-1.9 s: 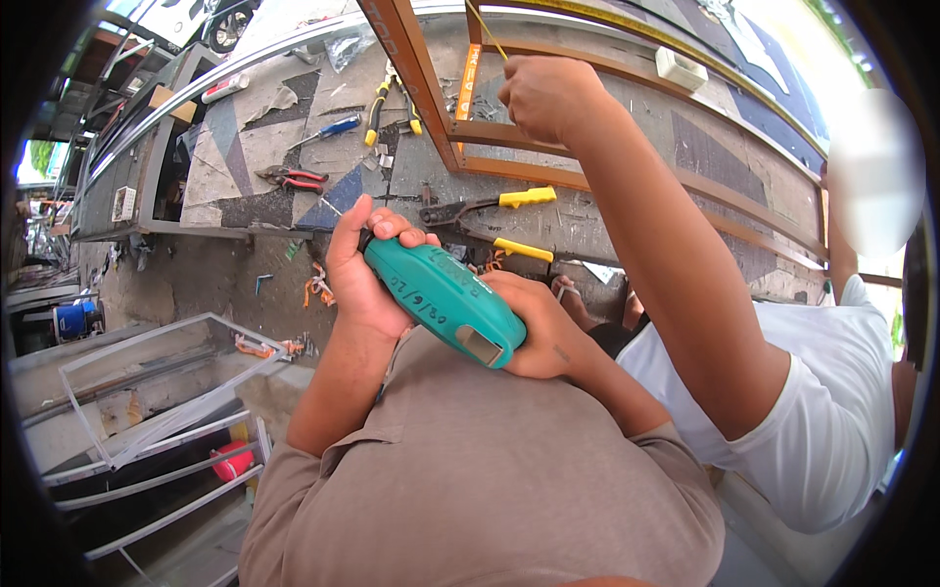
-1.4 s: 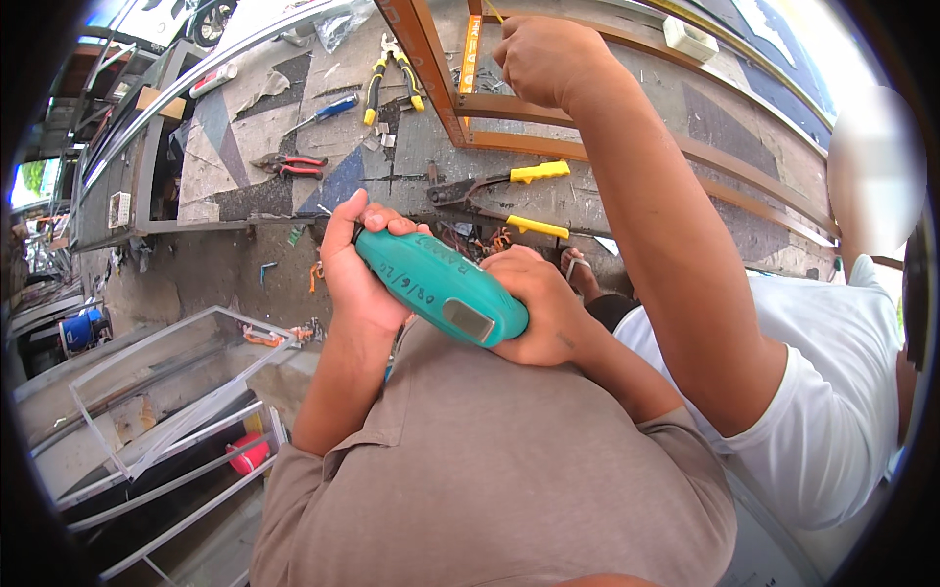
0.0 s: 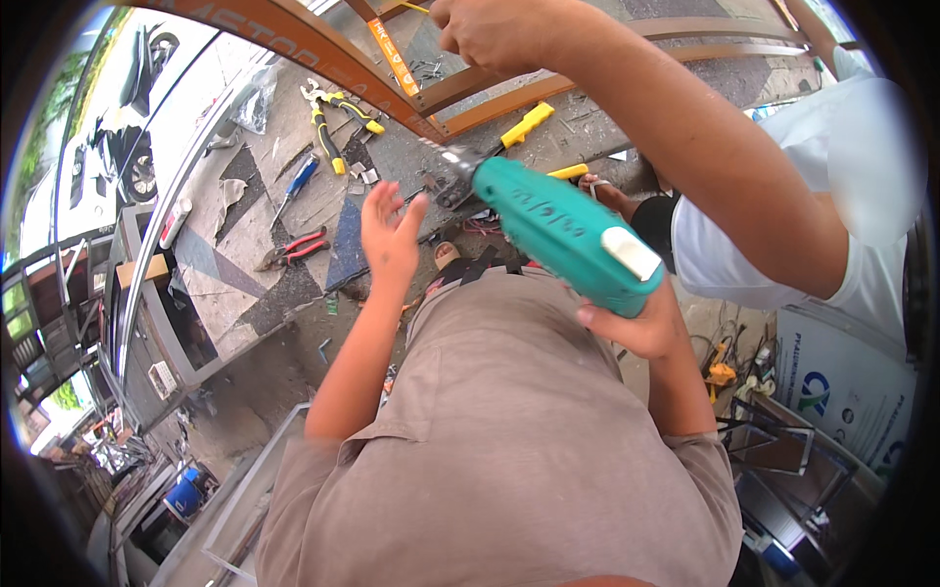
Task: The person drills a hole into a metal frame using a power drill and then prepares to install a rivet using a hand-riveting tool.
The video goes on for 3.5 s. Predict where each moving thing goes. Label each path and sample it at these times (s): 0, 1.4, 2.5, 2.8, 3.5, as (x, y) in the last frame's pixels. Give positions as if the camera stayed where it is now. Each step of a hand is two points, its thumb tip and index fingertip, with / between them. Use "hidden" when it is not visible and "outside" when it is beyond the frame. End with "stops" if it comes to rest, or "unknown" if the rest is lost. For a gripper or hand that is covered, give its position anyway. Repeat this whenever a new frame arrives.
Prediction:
teal power drill: (561, 232) (619, 232) (602, 236) (599, 238) (598, 210)
left hand: (417, 197)/(390, 182) (430, 140)/(407, 130) (439, 124)/(414, 123) (441, 138)/(416, 126) (403, 118)/(392, 116)
right hand: (582, 312)/(580, 266) (630, 295)/(625, 265) (618, 305)/(617, 285) (617, 306)/(617, 285) (618, 303)/(603, 268)

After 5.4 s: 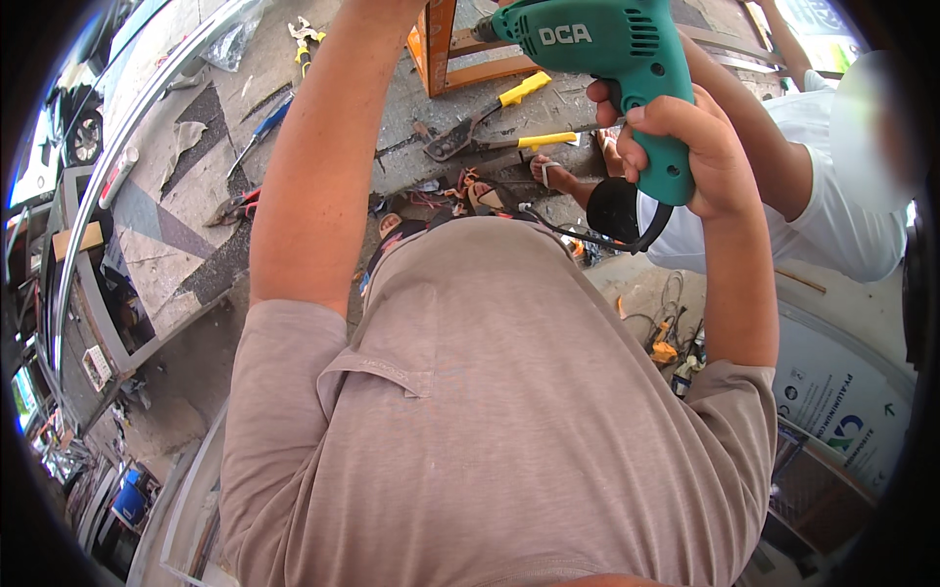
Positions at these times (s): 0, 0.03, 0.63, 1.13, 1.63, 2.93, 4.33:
teal power drill: (602, 47) (602, 47) (609, 46) (594, 26) (590, 4) (590, 7) outside
right hand: (642, 105)/(599, 94) (641, 105)/(600, 94) (644, 98)/(603, 87) (629, 31)/(614, 47) (615, 38)/(619, 54) (619, 51)/(631, 77) (644, 55)/(610, 61)

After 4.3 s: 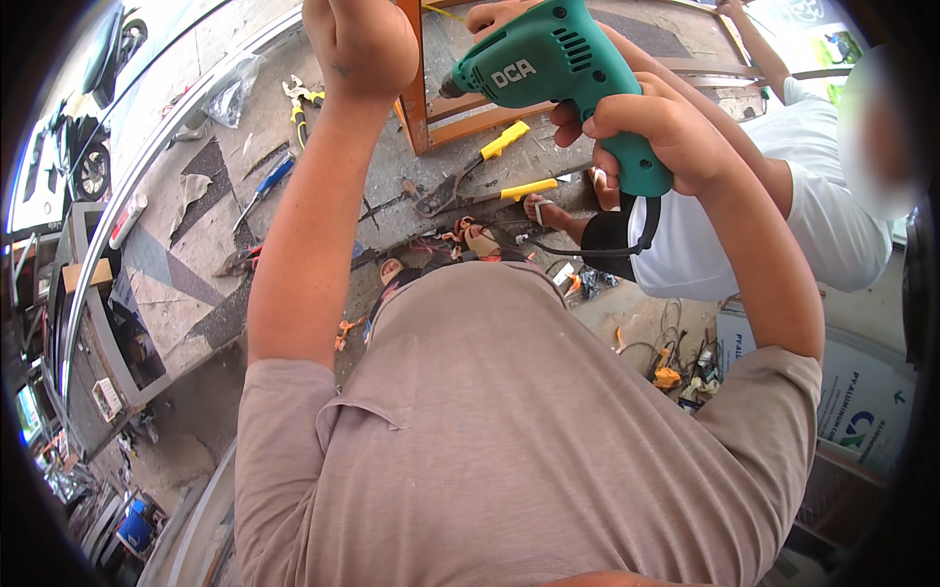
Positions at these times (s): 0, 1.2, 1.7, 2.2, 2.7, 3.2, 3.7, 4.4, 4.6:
teal power drill: (551, 62) (543, 63) (524, 60) (518, 60) (518, 65) (515, 69) (509, 72) (531, 79) (533, 82)
right hand: (594, 115)/(567, 121) (573, 102)/(549, 87) (572, 89)/(529, 49) (572, 89)/(511, 24) (567, 94)/(500, 10) (569, 104)/(515, 37) (566, 109)/(535, 66) (573, 117)/(570, 105) (571, 118)/(574, 116)

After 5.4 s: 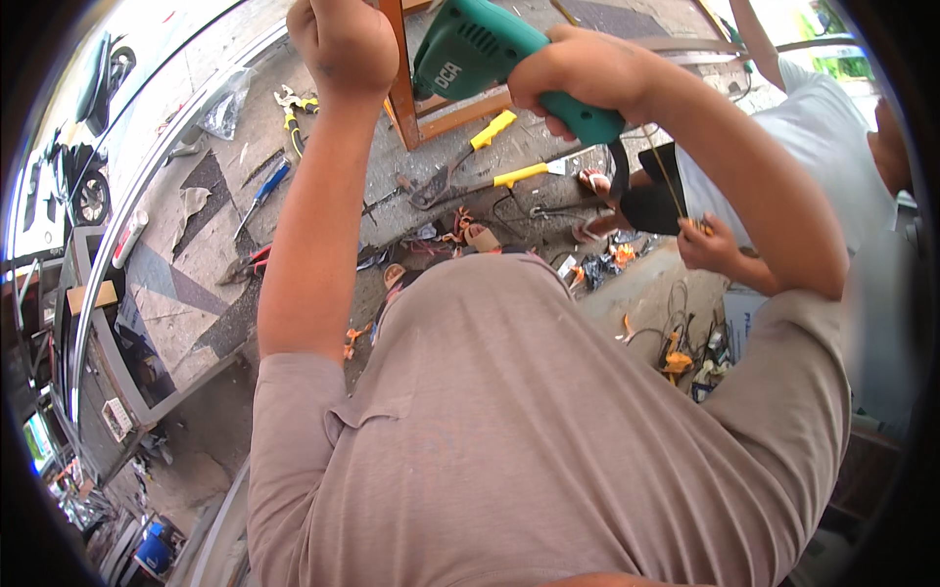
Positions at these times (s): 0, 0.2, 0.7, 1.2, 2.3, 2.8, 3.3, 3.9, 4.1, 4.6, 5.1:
teal power drill: (492, 56) (504, 50) (636, 144) (572, 117) (532, 66) stops
yellow-handled hand riveter: (467, 167) (467, 167) (467, 167) (467, 167) (467, 167) (473, 175) (417, 191) (420, 217) (411, 241) (439, 212) (449, 212)
left hand: outside outside (240, 7)/outside outside outside (365, 88)/(331, 79) (394, 178)/(400, 187) (346, 214)/(382, 188) (339, 242)/(388, 211) (364, 226)/(422, 193) (376, 223)/(433, 193)
right hand: (538, 90)/(544, 96) (533, 92)/(534, 101) (656, 229)/(648, 183) (596, 155)/(592, 119) (480, 173)/(467, 161) (491, 183)/(479, 164) (442, 127)/(440, 115) (404, 80)/(403, 77) (460, 125)/(460, 119) (434, 78)/(420, 64) (420, 53)/(398, 45)

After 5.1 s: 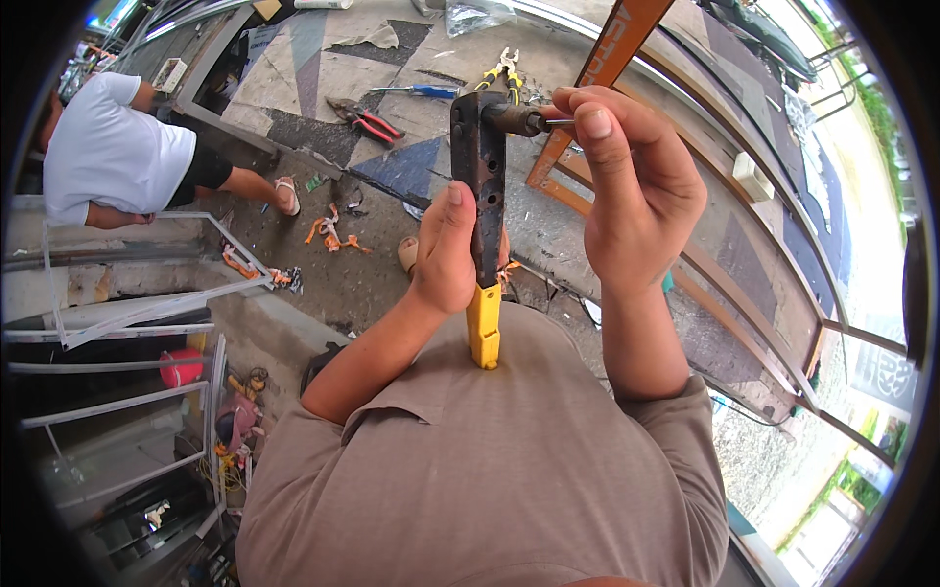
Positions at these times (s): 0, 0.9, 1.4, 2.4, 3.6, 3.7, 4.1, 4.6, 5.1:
yellow-handled hand riveter: (485, 220) (448, 202) (548, 212) (517, 266) (630, 228) (629, 228) (612, 232) (613, 238) (614, 241)
small silver rivet: (560, 122) (498, 77) hidden hidden hidden hidden hidden hidden hidden
left hand: (445, 180)/(498, 213) (446, 208)/(454, 176) (535, 260)/(531, 229) (389, 380)/(391, 387) (402, 353)/(399, 348) (415, 344)/(415, 336) (632, 325)/(619, 321) (589, 306)/(596, 308) (636, 310)/(616, 311)
right hand: (582, 117)/(577, 99) (474, 305)/(471, 243) (595, 290)/(605, 234) (529, 299)/(523, 247) (636, 161)/(604, 208) (632, 161)/(604, 210) (617, 152)/(595, 206) (589, 209)/(621, 224) (576, 196)/(589, 212)

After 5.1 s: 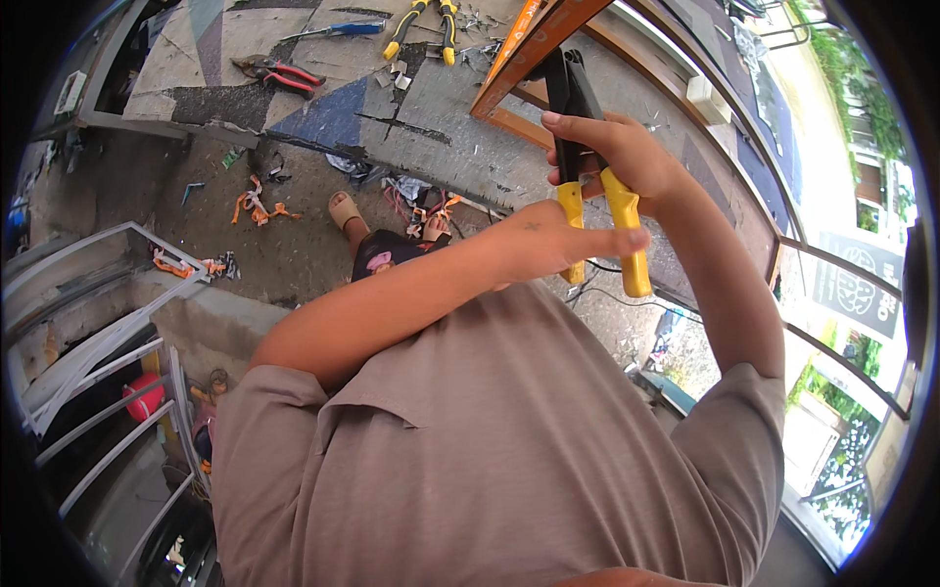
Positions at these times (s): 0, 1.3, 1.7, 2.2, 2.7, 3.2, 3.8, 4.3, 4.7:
yellow-handled hand riveter: (590, 169) (589, 229) (375, 167) (264, 322) (478, 226) (514, 258) (487, 278) (481, 201) (574, 193)
small silver rivet: hidden hidden hidden hidden (622, 174) (657, 234) (611, 282) hidden hidden
left hand: (628, 244)/(597, 243) (585, 184)/(567, 209) (377, 193)/(374, 178) (258, 302)/(233, 303) (440, 248)/(440, 218) (479, 281)/(483, 238) (457, 309)/(443, 279) (427, 244)/(455, 138) (601, 278)/(550, 164)
right hand: (549, 121)/(558, 139) (575, 218)/(589, 220) (531, 148)/(541, 142) (535, 96)/(537, 92) (631, 182)/(632, 146) (667, 242)/(676, 211) (601, 289)/(613, 269) (524, 242)/(518, 181) (575, 200)/(554, 142)

